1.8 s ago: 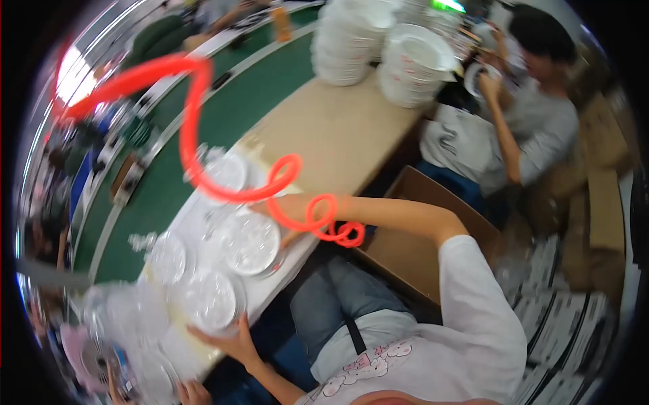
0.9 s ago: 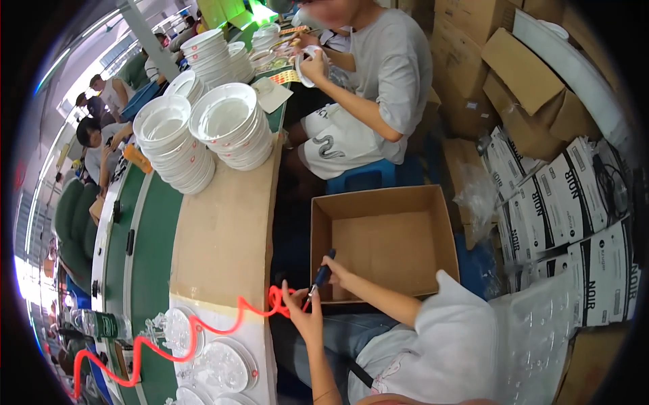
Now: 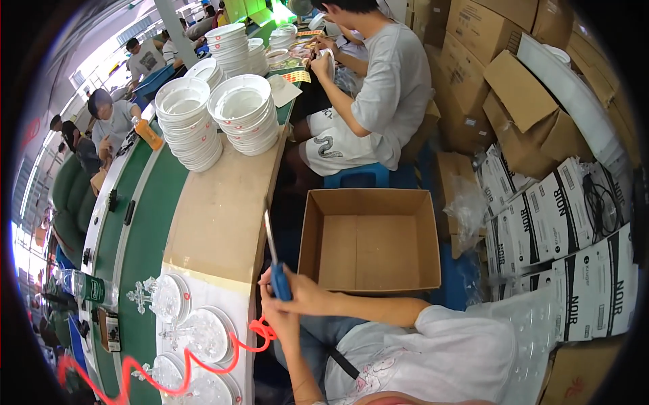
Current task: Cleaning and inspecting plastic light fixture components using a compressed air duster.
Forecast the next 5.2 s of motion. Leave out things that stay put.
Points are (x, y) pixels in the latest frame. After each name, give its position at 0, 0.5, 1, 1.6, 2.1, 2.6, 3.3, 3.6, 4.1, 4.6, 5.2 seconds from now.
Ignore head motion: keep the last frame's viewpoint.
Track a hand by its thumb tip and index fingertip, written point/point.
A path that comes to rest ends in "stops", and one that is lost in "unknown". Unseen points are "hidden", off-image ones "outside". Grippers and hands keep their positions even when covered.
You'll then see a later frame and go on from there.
blue air blow gun with red coiled hose: (280, 280) (262, 272) (250, 257) (244, 259) (234, 265) (231, 271) (238, 265) (237, 268) (249, 261) (262, 262) (271, 261)
empty open cardboard box: (370, 241) (372, 241) (390, 244) (439, 248) (446, 243) (475, 242) (465, 238) (455, 257) (454, 251) stops
left hand: (294, 293)/(268, 276) (263, 289)/(257, 283) (255, 274)/(252, 280) (251, 275)/(243, 278) (245, 277)/(235, 284) (241, 281)/(233, 290) (245, 277)/(240, 289) (245, 280)/(238, 292) (252, 279)/(248, 288) (259, 287)/(256, 290) (271, 286)/(264, 285)
right hand: (269, 305)/(264, 275) (424, 262)/(444, 253) (449, 281)/(454, 285) (462, 317)/(458, 319) (454, 298)/(449, 299) (483, 280)/(479, 283) (475, 284)/(468, 287) (422, 274)/(420, 279) (418, 238)/(406, 242) (249, 371)/outside (315, 285)/(309, 279)

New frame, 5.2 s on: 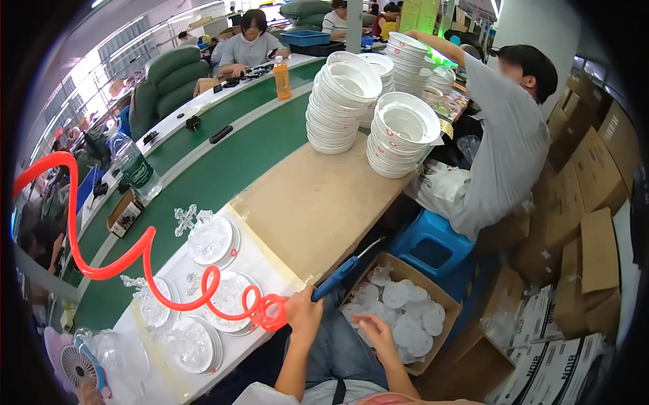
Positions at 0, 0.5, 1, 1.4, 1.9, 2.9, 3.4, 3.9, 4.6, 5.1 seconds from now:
blue air blow gun with red coiled hose: (336, 277) (338, 279) (339, 280) (338, 281) (338, 281) (401, 278) (440, 247) (414, 335) (461, 352) (446, 348)
left hand: (320, 297)/(314, 292) (321, 297)/(317, 292) (322, 298)/(318, 292) (321, 299)/(317, 293) (322, 295)/(315, 294) (374, 294)/(368, 282) (363, 392)/(218, 390) outside (394, 324)/(397, 315) (368, 335)/(369, 332)
right hand: (361, 323)/(356, 314) outside (359, 395)/outside (367, 390)/(337, 398) (369, 395)/(343, 398) (377, 277)/(381, 264) (451, 251)/(433, 241) (429, 337)/(401, 327) (467, 374)/(440, 360) (457, 360)/(429, 354)

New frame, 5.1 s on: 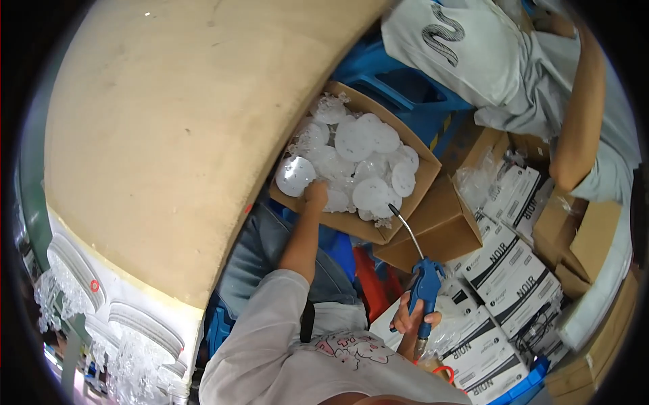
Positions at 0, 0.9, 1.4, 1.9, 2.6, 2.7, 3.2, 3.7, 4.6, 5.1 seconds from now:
blue air blow gun with red coiled hose: (425, 290) (435, 296) (426, 301) (423, 308) (420, 306) (416, 308) (410, 319) (370, 305) (376, 302) (365, 296)
clear plastic ornament on white disc: (335, 197) (346, 199) (382, 331) (380, 355) (383, 348) (373, 328) (333, 197) (328, 190) (321, 185) (323, 187)
left hand: (323, 191)/(324, 185) (338, 185)/(339, 183) (323, 322)/(341, 331) (329, 353)/(348, 319) (347, 357)/(353, 290) (329, 320)/(350, 266) (292, 176)/(323, 163) (293, 171)/(319, 160) (289, 167)/(314, 158) (288, 168)/(313, 157)
right hand: (433, 316)/(403, 292) (436, 323)/(413, 301) (434, 319)/(402, 294) (410, 327)/(408, 294) (403, 332)/(397, 299) (400, 332)/(392, 300) (400, 343)/(391, 312) (369, 328)/(363, 305) (374, 325)/(370, 301) (361, 319)/(357, 297)

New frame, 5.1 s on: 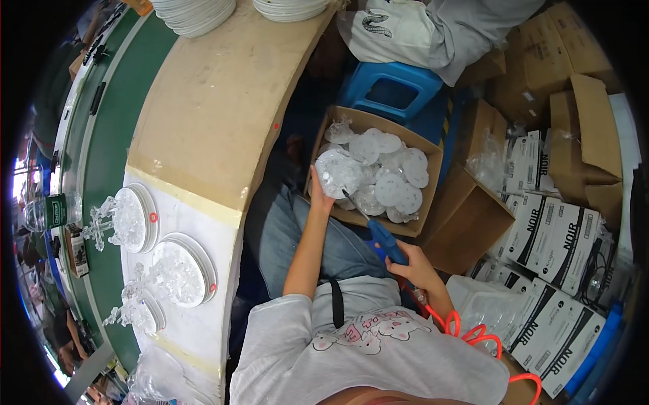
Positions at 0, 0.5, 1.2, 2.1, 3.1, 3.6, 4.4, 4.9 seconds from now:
blue air blow gun with red coiled hose: (387, 243) (386, 245) (398, 243) (386, 250) (402, 238) (457, 237) (447, 237) (448, 237)
clear plastic ornament on white disc: (339, 173) (330, 172) hidden (326, 170) (329, 168) (295, 174) (194, 156) (194, 156)
right hand: (389, 267)/(381, 248) (393, 269)/(381, 249) (400, 269)/(391, 249) (396, 276)/(382, 257) (404, 265)/(394, 243) (450, 261)/(439, 233) (442, 261)/(429, 236) (444, 258)/(433, 236)

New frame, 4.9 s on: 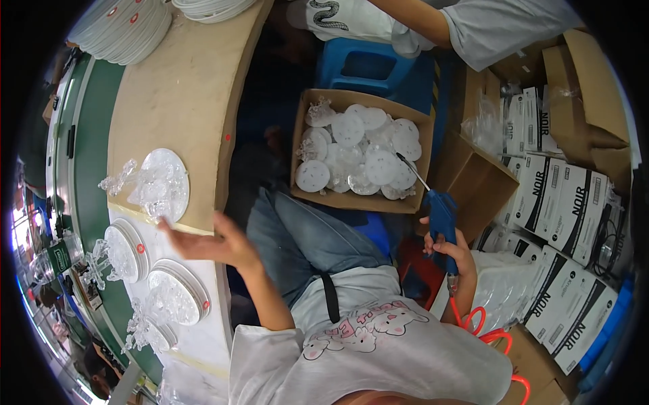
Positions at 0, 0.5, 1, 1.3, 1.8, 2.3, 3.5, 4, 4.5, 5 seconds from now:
blue air blow gun with red coiled hose: (442, 221) (441, 231) (431, 222) (434, 233) (451, 283) (450, 307) (407, 292) (432, 293) (419, 306) (382, 260)
left hand: (216, 207)/(167, 225) (370, 199)/(344, 167) (326, 206)/(295, 184) (305, 204)/(280, 184) (292, 219)/(309, 197) (308, 191)/(313, 184) (340, 217)/(341, 203) (302, 206)/(295, 191) (350, 204)/(346, 190) (297, 189)/(291, 175)
right hand: (438, 246)/(425, 221) (436, 252)/(429, 233) (428, 246)/(420, 227) (428, 256)/(421, 234) (431, 308)/(435, 273) (424, 335)/(430, 295) (422, 304)/(412, 288) (443, 311)/(435, 299) (433, 321)/(426, 308) (395, 278)/(386, 264)

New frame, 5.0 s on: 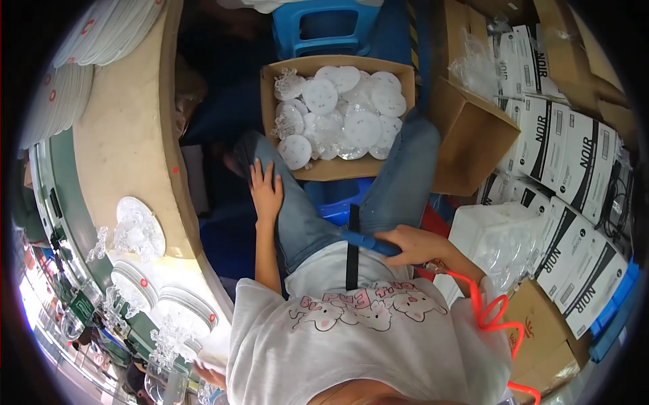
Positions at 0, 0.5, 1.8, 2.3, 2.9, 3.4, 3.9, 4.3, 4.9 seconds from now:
blue air blow gun with red coiled hose: (371, 243) (421, 253) (471, 272) (472, 266) (410, 205) (409, 212) (411, 208) (405, 214) (399, 212)
left hand: (277, 175)/(268, 162) (289, 174)/(272, 161) (420, 225)/(424, 212) (426, 189)/(428, 183) (320, 148)/(313, 140) (317, 167)/(294, 142) (304, 159)/(290, 143) (308, 162)/(302, 140) (312, 152)/(310, 150)
right hand: (387, 261)/(377, 245) (436, 273)/(428, 258) (472, 288)/(464, 276) (478, 279)/(471, 264) (410, 230)/(401, 213) (404, 231)/(397, 213) (410, 232)/(401, 212) (405, 241)/(397, 218) (398, 239)/(391, 215)

